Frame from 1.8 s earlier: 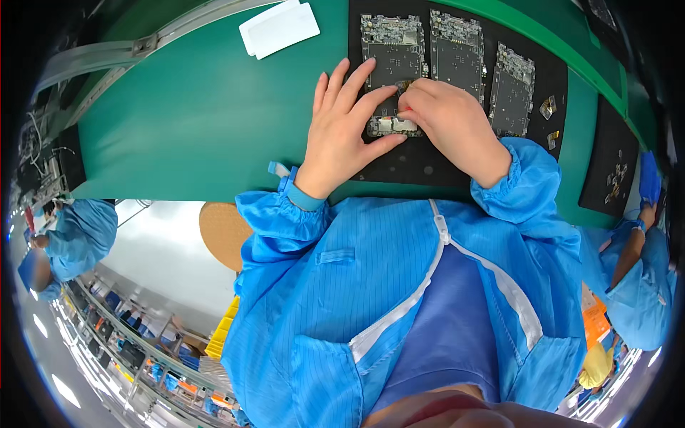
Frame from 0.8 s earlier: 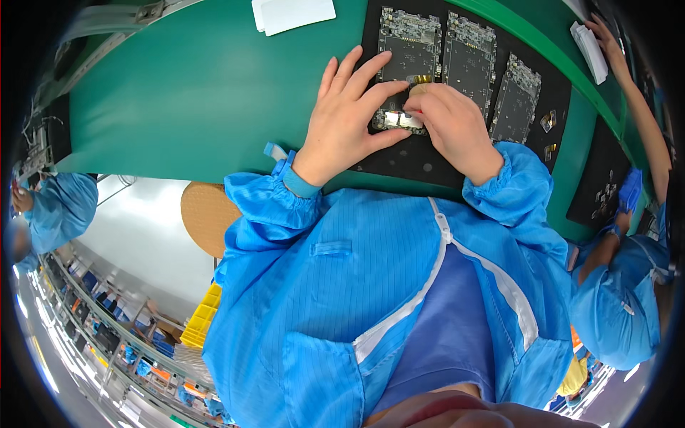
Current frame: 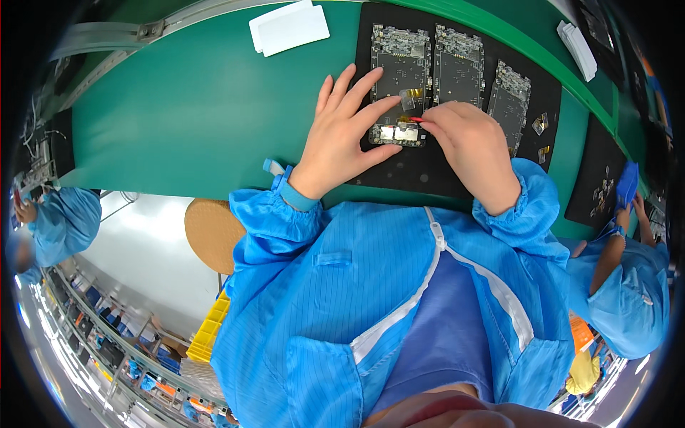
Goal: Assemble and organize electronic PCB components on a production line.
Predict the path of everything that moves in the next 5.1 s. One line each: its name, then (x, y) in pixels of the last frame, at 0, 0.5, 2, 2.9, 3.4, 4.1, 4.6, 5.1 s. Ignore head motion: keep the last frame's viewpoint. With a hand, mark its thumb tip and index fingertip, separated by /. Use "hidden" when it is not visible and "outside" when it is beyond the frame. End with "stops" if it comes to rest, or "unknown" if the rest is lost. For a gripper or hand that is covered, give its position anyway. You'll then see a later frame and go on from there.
red pick tool: (416, 120) (413, 126) (473, 103) (455, 110) (474, 110) (500, 129) (540, 122) (539, 130)
left hand: (393, 146)/(400, 101) (393, 144)/(399, 101) (438, 145)/(445, 104) (441, 139)/(447, 104) (441, 138)/(447, 103) (436, 138)/(446, 102) (462, 137)/(470, 113) (506, 145)/(519, 129)
right hand: (439, 131)/(431, 118) (434, 134)/(427, 123) (461, 109)/(461, 100) (456, 117)/(459, 112) (482, 121)/(484, 111) (492, 134)/(500, 118) (530, 124)/(534, 120) (535, 119)/(539, 113)

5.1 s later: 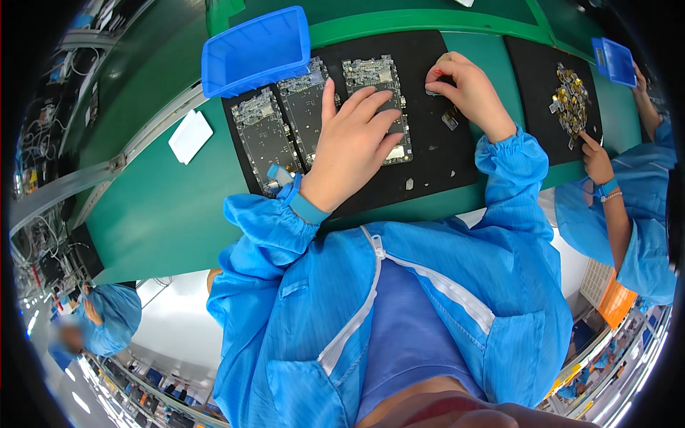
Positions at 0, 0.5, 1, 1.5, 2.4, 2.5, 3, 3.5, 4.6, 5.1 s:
red pick tool: (430, 98) (421, 112) (405, 125) (403, 126) (401, 137) (401, 138) (394, 148) (475, 101) outside (394, 9)
small gold flex cable part: (433, 90) (394, 114) (391, 137) (391, 138) (393, 144) stops
blue plastic bin: (256, 51) (256, 51) (256, 51) (256, 51) (256, 51) (256, 51) (256, 51) (159, 42) (104, 102) (104, 102)
stack of white cards: outside outside outside outside outside outside outside outside outside (383, 10)
left hand: (394, 136)/(397, 113) (396, 130)/(385, 105) (378, 167)/(374, 140) (378, 167)/(374, 140) (380, 169)/(376, 137) (381, 169)/(377, 135) (378, 165)/(375, 133) (165, 69)/(159, 63) (202, 132)/(196, 124) (340, 63)/(324, 16)
right hand: (431, 87)/(433, 78) (397, 118)/(394, 109) (394, 133)/(394, 127) (394, 133)/(394, 126) (407, 138)/(410, 126) (413, 138)/(413, 130) (409, 155)/(403, 147) (464, 104)/(468, 82) (453, 4)/outside (414, 31)/outside

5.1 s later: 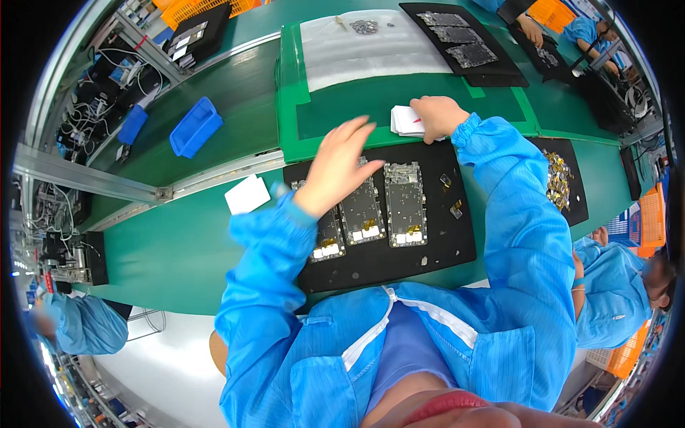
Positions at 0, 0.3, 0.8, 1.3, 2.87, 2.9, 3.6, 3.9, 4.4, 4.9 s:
red pick tool: (417, 120) (441, 136) (477, 164) (473, 175) hidden hidden hidden hidden hidden hidden
stack of white cards: (410, 121) (429, 123) (422, 128) (404, 126) (381, 229) (381, 230) (381, 232) (383, 234) (383, 238) (388, 236)
left hand: (380, 164)/(373, 125) (418, 144)/(427, 94) (401, 143)/(422, 109) (412, 140)/(410, 121) (387, 247)/(383, 215) (387, 248)/(382, 215) (384, 245)/(380, 219) (388, 240)/(383, 217) (397, 247)/(385, 220) (400, 246)/(387, 220)
right hand: (431, 140)/(419, 111) (466, 140)/(469, 112) (483, 178)/(480, 166) (452, 176)/(455, 148) (385, 225)/(377, 196) (384, 225)/(378, 194) (386, 230)/(375, 199) (390, 231)/(373, 201) (388, 234)/(373, 202) (390, 228)/(377, 198)

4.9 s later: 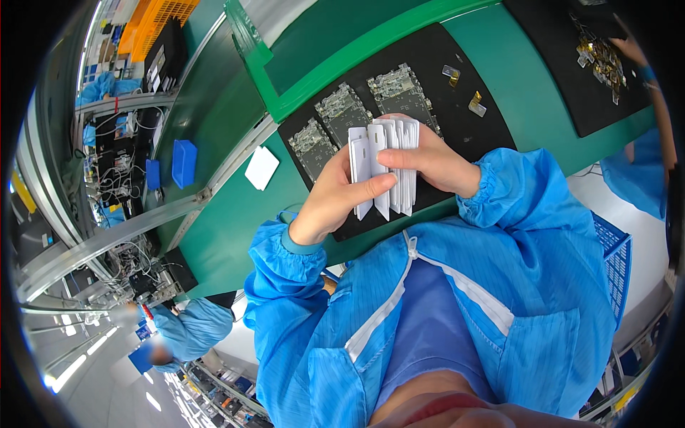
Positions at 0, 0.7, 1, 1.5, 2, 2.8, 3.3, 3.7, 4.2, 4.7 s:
red pick tool: hidden (394, 139) (402, 144) (414, 141) (418, 155) (315, 127) (318, 112) (316, 112) (316, 119) (342, 91)
black circuit board: (314, 151) (314, 151) (314, 151) (314, 151) (314, 151) (328, 163) (323, 166) (316, 170) (313, 174) (314, 175)
black circuit board: (345, 114) (345, 114) (345, 114) (345, 114) (345, 114) (345, 114) (345, 114) (345, 114) (345, 114) (354, 134)
stack of white cards: (383, 167) (325, 163) (258, 156) (266, 155) (264, 162) stops
white card: hidden hidden hidden hidden hidden (273, 173) (288, 179) (287, 177) (303, 178) (301, 178)
left hand: (396, 177)/(386, 145) (352, 194)/(323, 142) (272, 176)/(237, 146) (267, 171)/(252, 141) (267, 170)/(228, 154) (264, 187)/(254, 179) (278, 185)/(262, 175) (281, 187)/(264, 177) (302, 180)/(284, 170) (252, 168)/(238, 173)
right hand: (380, 158)/(369, 123) (373, 167)/(370, 117) (385, 167)/(377, 131) (400, 161)/(388, 137) (409, 173)/(395, 158) (323, 139)/(306, 122) (326, 139)/(308, 120) (324, 141)/(302, 121) (324, 143)/(301, 125) (353, 115)/(338, 89)

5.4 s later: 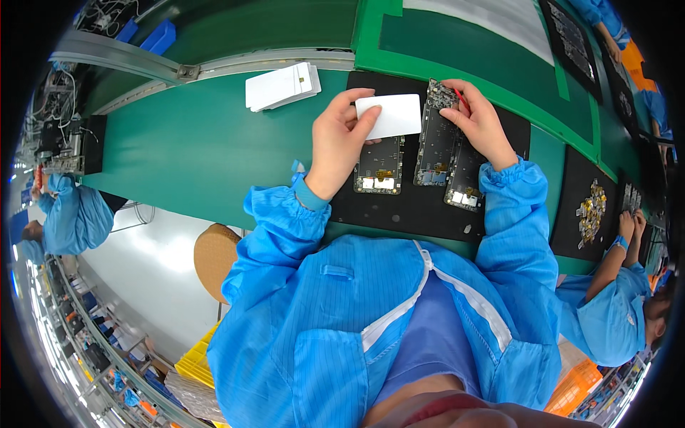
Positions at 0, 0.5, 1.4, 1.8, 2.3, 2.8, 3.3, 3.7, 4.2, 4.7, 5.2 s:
red pick tool: (461, 97) (463, 98) (493, 107) (495, 116) (484, 124) (512, 133) (500, 127) (560, 103) (563, 105) (566, 107) hidden
black circuit board: (466, 175) (466, 175) (472, 161) (471, 164) (470, 164) (486, 168) stops
white card: hidden hidden (276, 110) (267, 110) (298, 94) (449, 140) (455, 151) (459, 145) stops
black foam tray with circuit boards: hidden hidden hidden hidden hidden hidden hidden (583, 54) (569, 39) (577, 68) (568, 79)
left hand: (377, 110)/(372, 92) (393, 114)/(394, 99) (250, 83)/(239, 83) (270, 102)/(238, 97) (298, 114)/(272, 80) (445, 144)/(446, 120) (460, 159)/(466, 129) (369, 119)/(364, 95) (319, 128)/(318, 121) (321, 134)/(320, 128) (320, 135)/(320, 128)
right hand: (442, 111)/(443, 85) (443, 113)/(444, 86) (478, 121)/(484, 98) (477, 137)/(489, 105) (475, 142)/(479, 117) (494, 150)/(500, 122) (486, 149)/(493, 121) (548, 100)/(553, 98) (568, 69)/(566, 62) (574, 106)/(573, 99) (588, 143)/(599, 148)

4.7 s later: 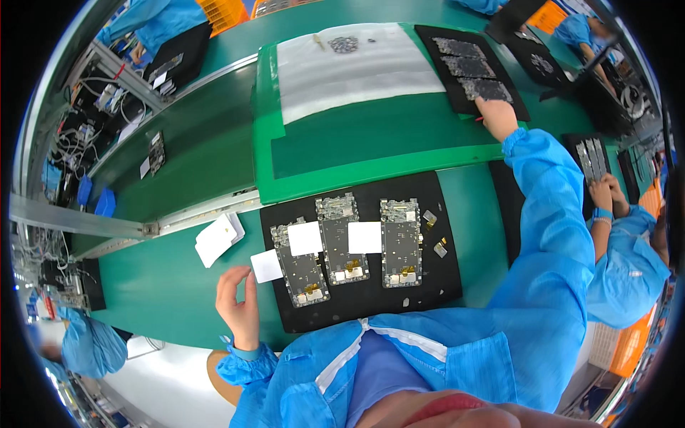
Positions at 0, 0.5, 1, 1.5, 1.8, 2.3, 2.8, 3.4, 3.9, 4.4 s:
red pick tool: (479, 119) hidden hidden hidden (514, 242) hidden hidden hidden (448, 218) (471, 223)
black foam tray with circuit boards: (471, 72) (475, 85) (492, 110) (430, 204) (418, 203) (365, 249) stops
handful of gold flex cable parts: hidden hidden hidden hidden hidden hidden (545, 214) (549, 196) (436, 215) (424, 219)
left hand: (251, 275)/(247, 272) (251, 276)/(247, 271) (297, 292)/(296, 286) (431, 282)/(415, 231) (378, 300)/(365, 245) (281, 313)/(271, 276) (246, 280)/(238, 267) (247, 283)/(244, 274) (329, 286)/(330, 273) (380, 241)/(385, 230)
right hand: (486, 112)/(482, 106) (521, 135)/(535, 129) (535, 161)/(545, 163) (456, 281)/(454, 267) (522, 221)/(516, 234) (472, 289)/(467, 275) (545, 216)/(548, 215) (549, 193)/(556, 195) (433, 227)/(442, 201) (453, 221)/(455, 210)

